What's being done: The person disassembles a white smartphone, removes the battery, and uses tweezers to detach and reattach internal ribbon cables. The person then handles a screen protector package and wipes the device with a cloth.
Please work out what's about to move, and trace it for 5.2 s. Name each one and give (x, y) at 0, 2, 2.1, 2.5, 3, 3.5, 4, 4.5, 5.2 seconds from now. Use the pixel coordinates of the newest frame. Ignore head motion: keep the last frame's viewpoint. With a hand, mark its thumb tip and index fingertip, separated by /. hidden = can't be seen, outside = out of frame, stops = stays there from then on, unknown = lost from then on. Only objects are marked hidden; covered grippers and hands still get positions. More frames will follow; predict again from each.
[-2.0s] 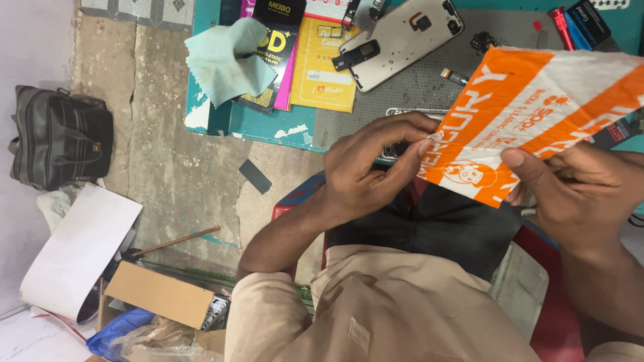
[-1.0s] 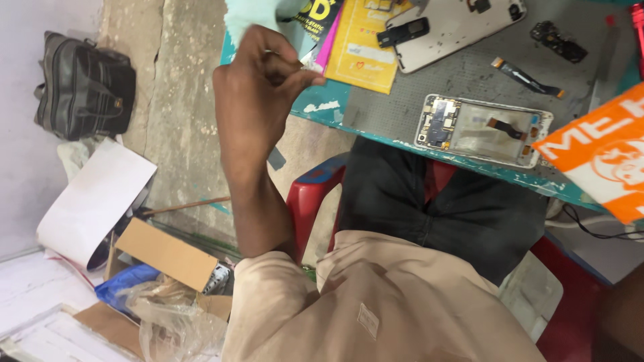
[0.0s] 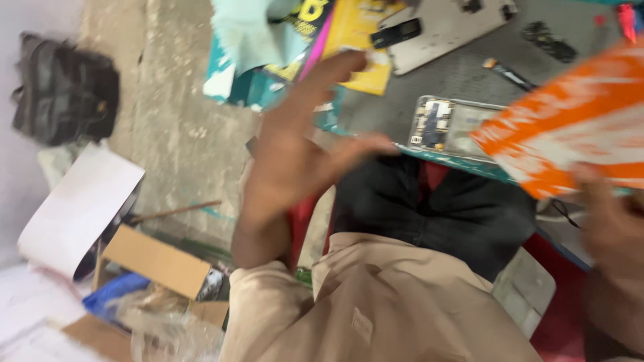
orange and white Mercury pouch: (574, 126) (334, 102) (326, 95) (297, 87) (301, 93) (301, 92) (300, 92) (271, 96) (259, 101)
white phone back cover: (450, 27) (440, 18) (442, 18) (437, 24) (432, 28) (413, 37) stops
black and silver motherboard cover plate: outside outside outside outside outside outside (447, 3) hidden hidden
left hand: (377, 146)/(349, 66) (368, 142)/(311, 62) (356, 131)/(296, 53) (334, 120)/(270, 44) (334, 124)/(275, 48) (338, 123)/(276, 53) (335, 124)/(274, 53) (317, 126)/(239, 55) (313, 134)/(221, 59)
right hand: (566, 159)/(605, 145) (467, 61)/outside (468, 56)/outside (474, 60)/outside (440, 41)/outside outside outside unknown

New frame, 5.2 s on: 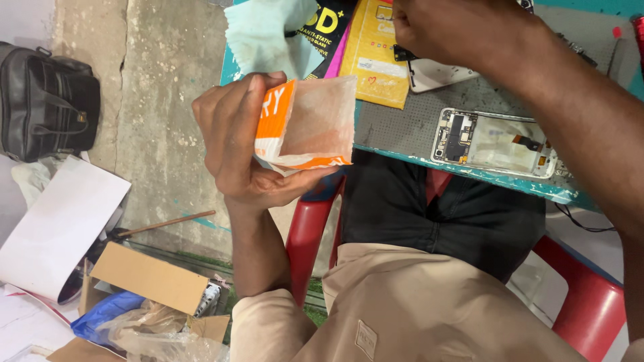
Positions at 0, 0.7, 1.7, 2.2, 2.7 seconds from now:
orange and white Mercury pouch: (294, 126) (307, 113) (309, 174) (308, 162) (307, 165)
black speaker module: (404, 52) (404, 52) (417, 62) (451, 57) (447, 61)
SIM card tray: (385, 14) (388, 39) hidden hidden hidden
left hand: (346, 159)/(259, 83) (369, 155)/(247, 56) (379, 202)/(221, 97) (379, 196)/(237, 93) (380, 200)/(237, 93)
right hand: (406, 13)/(421, 18) (398, 44)/(396, 31) (413, 73)/(398, 50) (498, 43)/(533, 32) (457, 6)/(445, 9)

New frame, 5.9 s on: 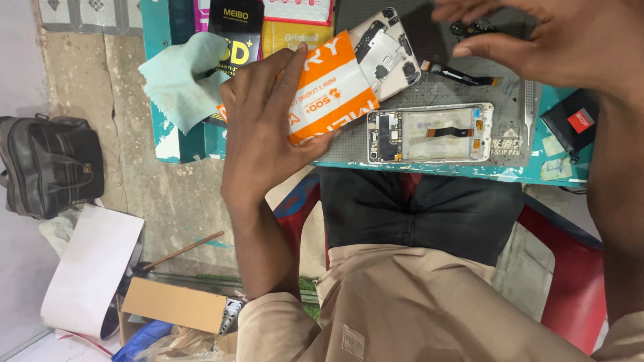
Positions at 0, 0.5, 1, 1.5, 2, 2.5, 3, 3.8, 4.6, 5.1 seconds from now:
orange and white Mercury pouch: (305, 99) (300, 95) (292, 99) (295, 98) (321, 103) (347, 107) (334, 104) (333, 100) (314, 100) (335, 100)
white phone back cover: (374, 58) (360, 65) (352, 65) (360, 66) (397, 82) (421, 106) (411, 82) (406, 82) (380, 74) (410, 79)
black ribbon cable: (460, 76) (460, 76) (455, 68) (454, 66) (436, 88) (444, 99) (424, 113) hidden hidden hidden
small black circuit board: (473, 29) (473, 29) (473, 29) (473, 29) (473, 29) (473, 29) (473, 29) (473, 29) (477, 39) (443, 83)
black and silver motherboard cover plate: (378, 52) (360, 60) (348, 64) (355, 65) hidden hidden hidden hidden hidden hidden
left hand: (332, 135)/(304, 48) (329, 136)/(295, 48) (316, 138)/(283, 51) (322, 138)/(290, 53) (348, 141)/(332, 56) (366, 154)/(364, 67) (358, 149)/(345, 58) (357, 144)/(341, 54) (343, 142)/(311, 52) (361, 143)/(345, 56)
right hand: (447, 56)/(444, 1) (469, 31)/(470, 15) (454, 84)/(463, 59) (451, 74)/(460, 62) (452, 92)/(448, 74) (435, 84)/(429, 71) (462, 127)/(455, 111) (448, 83)/(435, 81) (483, 52)/(499, 28) (469, 68)/(474, 55)

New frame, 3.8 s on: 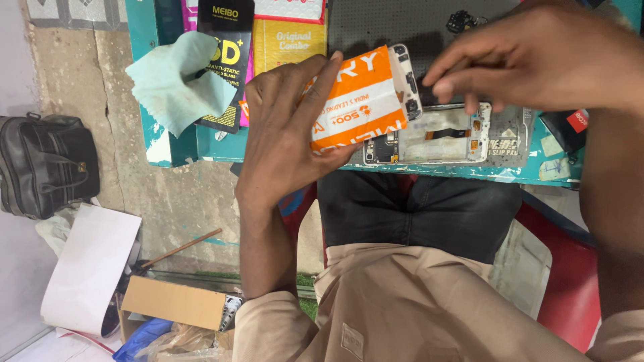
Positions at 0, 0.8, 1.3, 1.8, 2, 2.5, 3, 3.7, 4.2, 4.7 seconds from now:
orange and white Mercury pouch: (329, 103) (309, 103) (331, 102) (343, 108) (350, 109) (347, 109) (342, 106) (340, 94) (340, 93) (364, 60)
white phone back cover: (404, 82) (377, 75) (407, 79) (421, 91) hidden hidden hidden hidden hidden hidden
small black circuit board: (467, 22) (475, 39) (438, 89) (421, 79) (415, 82) (406, 94) hidden hidden hidden hidden
left hand: (354, 146)/(335, 57) (339, 145)/(304, 54) (358, 145)/(340, 58) (367, 153)/(355, 63) (373, 156)/(363, 67) (369, 158)/(356, 64) (366, 155)/(350, 62) (370, 131)/(332, 46) (343, 114)/(296, 55) (258, 144)/(207, 83)
right hand: (446, 84)/(433, 82) (484, 50)/(500, 25) (468, 68)/(473, 54) (445, 71)/(450, 57) (437, 89)/(434, 62) (434, 87)/(431, 76) (425, 87)/(430, 72) (410, 80)/(392, 59) (409, 69)/(411, 19) (431, 37)/outside

